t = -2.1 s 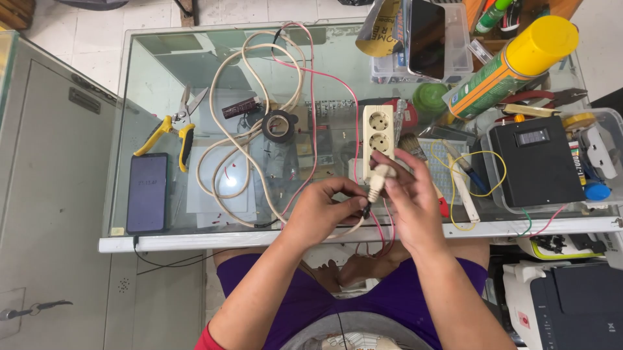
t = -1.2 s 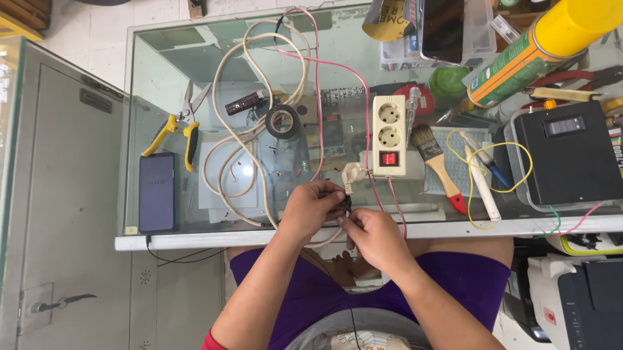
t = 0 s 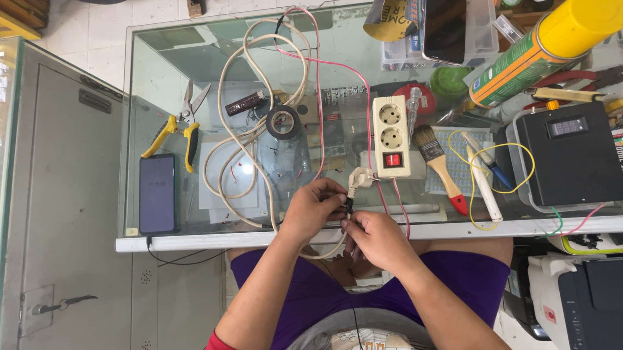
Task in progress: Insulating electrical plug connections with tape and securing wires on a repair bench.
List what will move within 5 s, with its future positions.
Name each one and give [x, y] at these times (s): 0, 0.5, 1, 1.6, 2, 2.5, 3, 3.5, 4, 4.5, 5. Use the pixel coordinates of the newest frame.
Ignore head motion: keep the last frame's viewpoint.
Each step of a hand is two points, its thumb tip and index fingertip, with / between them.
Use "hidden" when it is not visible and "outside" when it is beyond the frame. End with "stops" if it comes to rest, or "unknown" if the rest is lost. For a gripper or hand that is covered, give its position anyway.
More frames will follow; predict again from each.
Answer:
cream electrical plug with cord: [359, 179] [360, 183] [358, 184] [357, 185] [352, 185] [356, 196] [362, 194] [359, 194] [369, 197] [361, 185] [364, 193]
roll of black electrical tape: [283, 122] [283, 122] [283, 122] [283, 122] [283, 122] [283, 122] [283, 122] [283, 122] [283, 122] [284, 123] [349, 200]
left hand: [343, 199]/[345, 193] [341, 196]/[342, 196] [338, 219]/[339, 202] [329, 209]/[339, 201] [322, 208]/[335, 202] [335, 205]/[338, 202] [329, 203]/[336, 203] [339, 216]/[341, 215] [336, 211]/[341, 212] [292, 145]/[284, 125] [350, 225]/[346, 211]
right hand: [345, 224]/[345, 240] [343, 226]/[343, 241] [339, 228]/[340, 237] [353, 203]/[354, 201] [348, 199]/[352, 203] [350, 197]/[350, 198] [369, 193]/[359, 188] [369, 207]/[368, 183] [355, 215]/[364, 180] [366, 199]/[364, 168] [382, 211]/[380, 181]

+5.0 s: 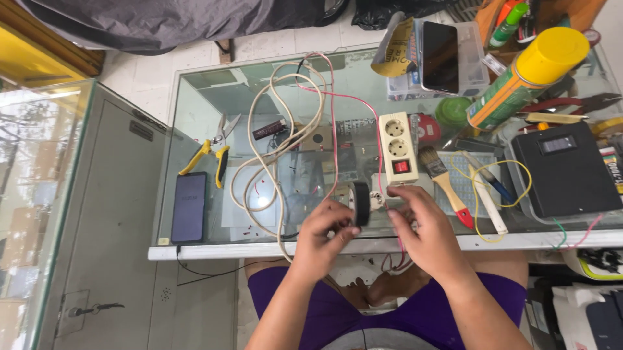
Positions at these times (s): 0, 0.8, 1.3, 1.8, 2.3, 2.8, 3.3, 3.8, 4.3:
roll of black electrical tape: [359, 204] [387, 244] [384, 251] [385, 284] [397, 261] [408, 265] [416, 269] [395, 240] [376, 218]
left hand: [361, 228]/[357, 216] [387, 270]/[385, 257] [365, 263]/[369, 235] [379, 279]/[374, 272] [393, 274]/[387, 244] [381, 247]/[391, 227] [396, 256]/[397, 251] [369, 230]/[372, 226] [381, 241]/[373, 229]
right hand: [390, 216]/[387, 189] [395, 271]/[398, 218] [402, 258]/[403, 241] [400, 283]/[397, 267] [405, 259]/[400, 245] [415, 258]/[412, 242] [414, 259]/[409, 244] [405, 236]/[404, 224] [397, 224]/[391, 204]

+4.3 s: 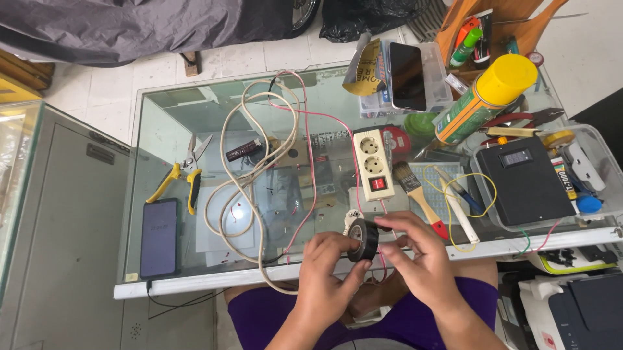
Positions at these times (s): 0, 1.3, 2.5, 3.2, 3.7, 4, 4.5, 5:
cream electrical plug with cord: [352, 218] [343, 228] [377, 239] [381, 229] [375, 251] [374, 255] [378, 262] [371, 245]
roll of black electrical tape: [362, 240] [331, 243] [360, 289] [359, 303] [360, 290] [362, 290] hidden hidden
left hand: [367, 261]/[359, 249] [330, 238]/[326, 221] [354, 263]/[360, 264] [351, 264]/[359, 273] [351, 249]/[352, 249] [354, 248]/[353, 243] [338, 245]/[362, 246] [315, 300]/[326, 290]
right hand: [382, 243]/[374, 223] [322, 229]/[327, 227] [370, 244]/[373, 224] [375, 246]/[380, 223] [379, 264]/[370, 245] [375, 266]/[372, 251] [381, 276]/[378, 264] [367, 260]/[371, 242]

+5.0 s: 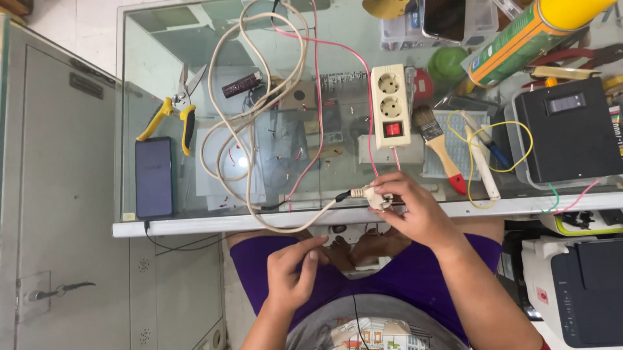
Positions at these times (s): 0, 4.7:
cream electrical plug with cord: [377, 197] [350, 169]
left hand: [313, 250]/[325, 240] [288, 200]/[281, 194]
right hand: [371, 212]/[378, 193] [421, 242]/[419, 241]

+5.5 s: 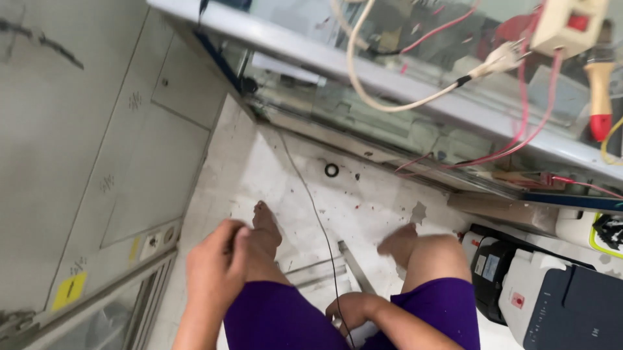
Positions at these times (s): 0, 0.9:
left hand: [246, 233]/[249, 235] [271, 231]/[254, 221]
right hand: [344, 337]/[331, 325] [323, 182]/[356, 161]

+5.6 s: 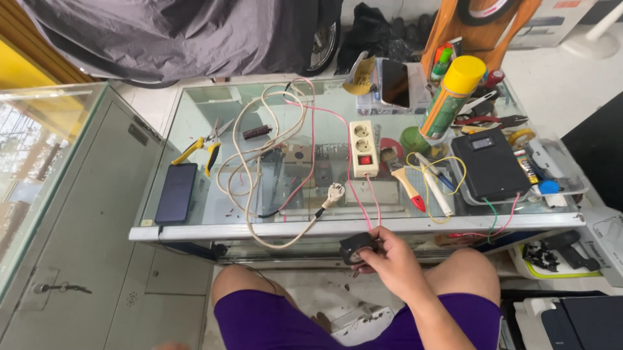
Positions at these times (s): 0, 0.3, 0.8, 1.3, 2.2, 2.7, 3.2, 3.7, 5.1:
cream electrical plug with cord: [335, 193] [335, 193] [335, 193] [335, 193] [345, 207] [344, 226] [338, 235] [341, 238] [355, 228]
roll of black electrical tape: [358, 250] [337, 248] [332, 259] [334, 264] [325, 242] [328, 236] [326, 232] [321, 235] [335, 233]
left hand: [189, 340]/outside [334, 277]/[332, 257] [324, 257]/[326, 243] [313, 254]/[318, 254] [322, 232]/[323, 234] [328, 228]/[329, 227] [326, 228]/[320, 221] [325, 231]/[322, 223] [315, 253]/[312, 237]
right hand: [362, 248]/[362, 243] [342, 267]/[346, 256] [332, 279]/[334, 271] [333, 282]/[338, 271] [336, 213]/[335, 202] [344, 235]/[337, 222] [337, 244]/[334, 228] [339, 245]/[328, 231] [345, 239]/[343, 232]

